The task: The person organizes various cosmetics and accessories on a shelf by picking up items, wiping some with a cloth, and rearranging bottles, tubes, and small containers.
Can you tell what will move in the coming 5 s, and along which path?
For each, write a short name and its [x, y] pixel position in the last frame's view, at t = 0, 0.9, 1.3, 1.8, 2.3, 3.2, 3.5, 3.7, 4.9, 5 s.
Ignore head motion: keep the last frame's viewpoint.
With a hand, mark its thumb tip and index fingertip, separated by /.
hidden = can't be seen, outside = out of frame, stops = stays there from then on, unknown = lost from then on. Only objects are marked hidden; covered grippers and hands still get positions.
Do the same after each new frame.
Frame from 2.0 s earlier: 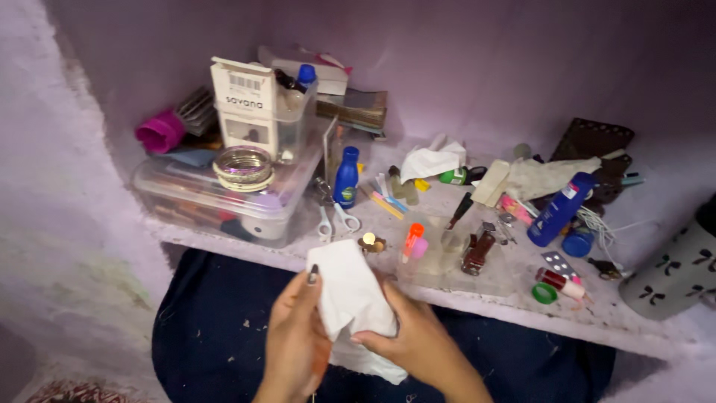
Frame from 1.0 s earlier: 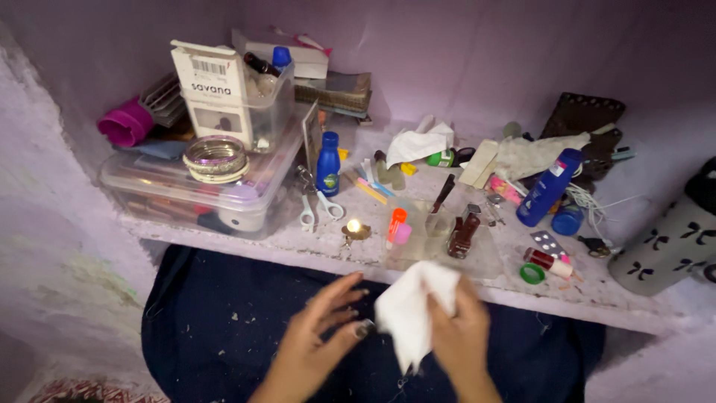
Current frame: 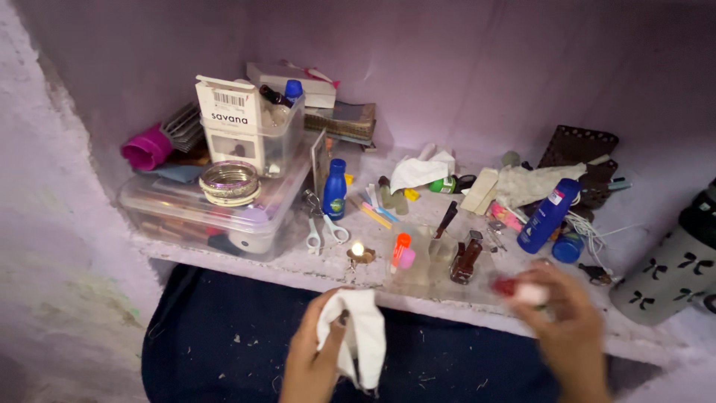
white wiping cloth: [357, 332] [396, 353] [382, 337] [388, 335] [388, 340] [381, 378] [373, 375] [361, 356] [352, 239] [351, 238]
red nail polish with white cap: [519, 291] [399, 334] [428, 322] [396, 339] [438, 306] [500, 258] [491, 252] [484, 252] [479, 252] [477, 251]
left hand: [340, 321]/[339, 290] [367, 324]/[393, 303] [349, 317]/[374, 295] [374, 338]/[389, 310] [366, 341]/[379, 327] [358, 340]/[375, 362] [349, 339]/[368, 360] [340, 318]/[352, 331] [347, 210]/[342, 208] [345, 210]/[342, 208]
right hand: [512, 304]/[528, 270] [411, 316]/[411, 302] [431, 313]/[419, 294] [415, 306]/[393, 265] [383, 355]/[376, 311] [499, 259]/[522, 239] [485, 258]/[499, 236] [479, 261]/[488, 238] [477, 261]/[480, 226] [477, 264]/[483, 226]

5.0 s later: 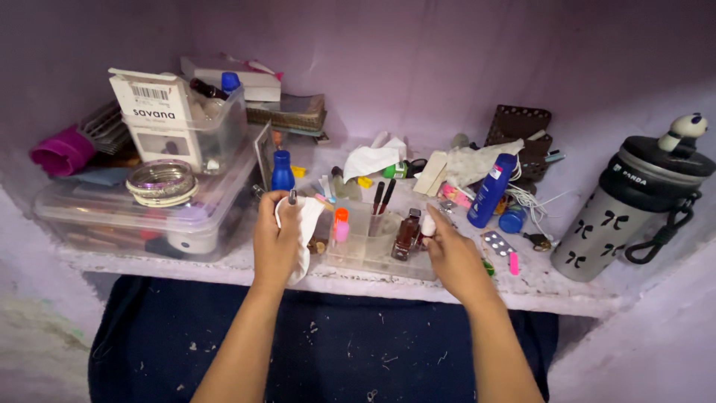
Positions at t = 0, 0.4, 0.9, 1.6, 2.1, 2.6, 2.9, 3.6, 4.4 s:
blue Nivea lotion bottle: [491, 190] [491, 190] [491, 190] [473, 191] [432, 222] [431, 223] [483, 190] [466, 201] [466, 201]
brown nail polish bottle: [405, 238] [405, 238] [405, 238] [405, 238] [405, 238] [405, 238] [405, 238] [397, 234] [377, 243]
right hand: [430, 244]/[433, 207] [509, 202]/[507, 189] [441, 190]/[437, 184] [476, 189]/[490, 152] [433, 230]/[430, 186] [438, 230]/[438, 181] [479, 192]/[498, 146] [409, 234]/[412, 214] [382, 248]/[377, 231]

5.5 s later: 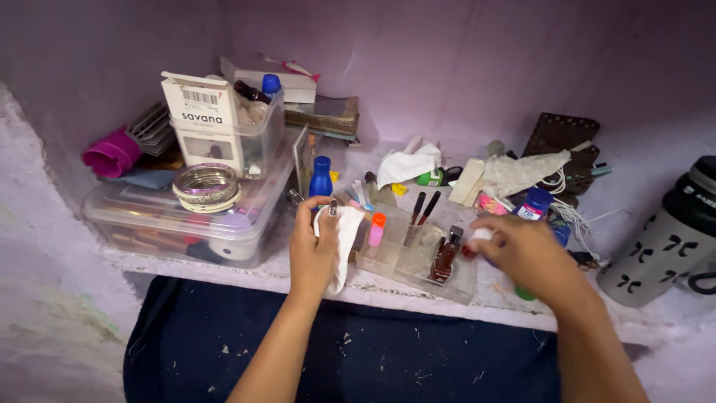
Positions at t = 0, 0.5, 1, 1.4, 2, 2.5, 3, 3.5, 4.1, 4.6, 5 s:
red nail polish with white cap: [475, 242] [414, 250] [409, 258] stops
brown nail polish bottle: [443, 263] [443, 263] [444, 263] [444, 264] [428, 261] stops
right hand: [469, 247]/[470, 228] [408, 251]/[409, 234] [406, 262]/[402, 238] [444, 261]/[447, 242] [441, 255]/[442, 228] [446, 246]/[444, 228] [443, 256]/[438, 235] [447, 250]/[443, 230] [482, 249]/[485, 223] [457, 257]/[461, 231] [464, 269]/[470, 235]

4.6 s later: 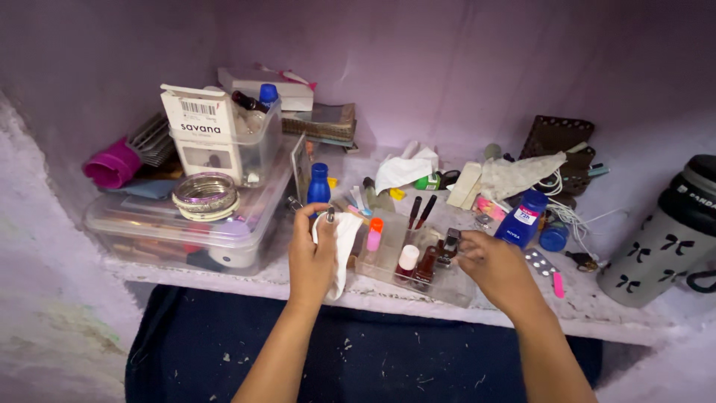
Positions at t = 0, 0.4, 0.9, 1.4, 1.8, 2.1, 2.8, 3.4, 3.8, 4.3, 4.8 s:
blue Nivea lotion bottle: [519, 224] [519, 224] [519, 224] [516, 223] [468, 232] [466, 236] [465, 238] [465, 238] [465, 238] [459, 225] [462, 222]
dark nail polish with black cap: [447, 247] [448, 239] [448, 239] [448, 239] [448, 239] [448, 239] [448, 239] [455, 222] [532, 225] [499, 230] [519, 245]
right hand: [456, 261]/[459, 235] [463, 273]/[469, 239] [471, 283]/[480, 251] [504, 229]/[519, 209] [461, 244]/[464, 217] [458, 248]/[461, 216] [476, 239]/[474, 211] [470, 221]/[449, 209] [504, 222]/[494, 209] [454, 234]/[456, 213] [515, 215]/[502, 214]

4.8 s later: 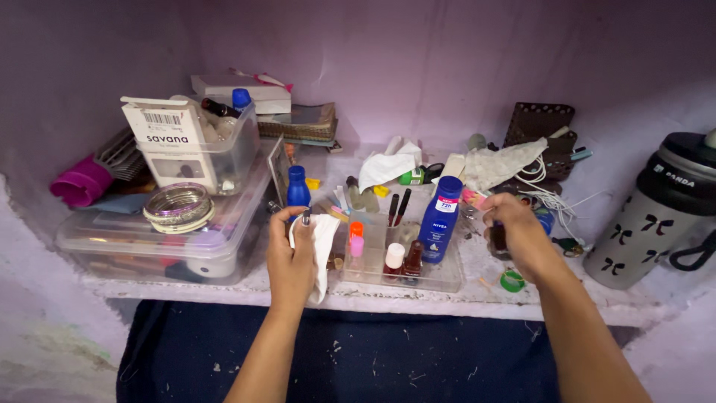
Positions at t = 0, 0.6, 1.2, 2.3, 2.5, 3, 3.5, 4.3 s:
dark nail polish with black cap: [498, 237] [442, 262] [444, 263] [430, 255] stops
right hand: [497, 207]/[485, 206] [437, 243]/[435, 231] [447, 269]/[447, 241] [430, 262]/[442, 249] [431, 267]/[441, 251] [410, 251]/[413, 239] [438, 267]/[445, 249] [410, 284]/[420, 269]

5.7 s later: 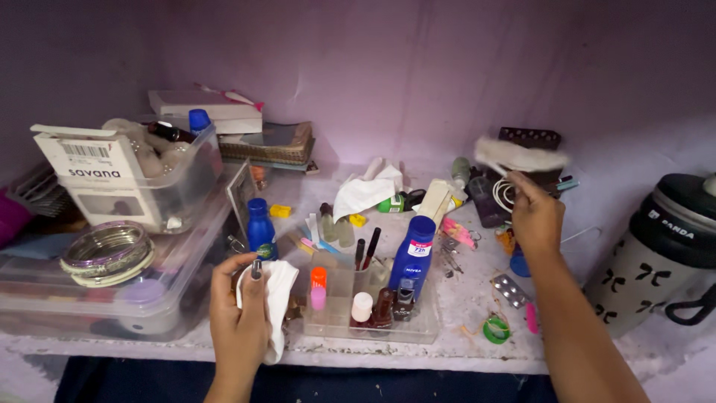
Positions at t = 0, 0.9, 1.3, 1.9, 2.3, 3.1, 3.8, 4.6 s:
white wiping cloth: [273, 300] [274, 301] [274, 304] [251, 327] [374, 351] outside outside outside
crumpled beige cloth: [520, 157] [553, 164] stops
white and yellow sunscreen tube: [454, 199] [447, 188] [443, 183] [508, 205] [509, 341] [503, 380] outside outside
left hand: [255, 275]/[253, 261] [258, 277]/[254, 261] [258, 278]/[256, 263] [227, 307]/[216, 290] [356, 357]/[324, 314] outside/[445, 376] outside/[422, 369] outside
right hand: [520, 191]/[515, 173] [452, 205]/[427, 196] [443, 203]/[442, 184] [527, 186]/[506, 180] [544, 309]/[501, 278] [552, 376]/[514, 312] [481, 365]/[441, 320] [503, 372]/[461, 313]

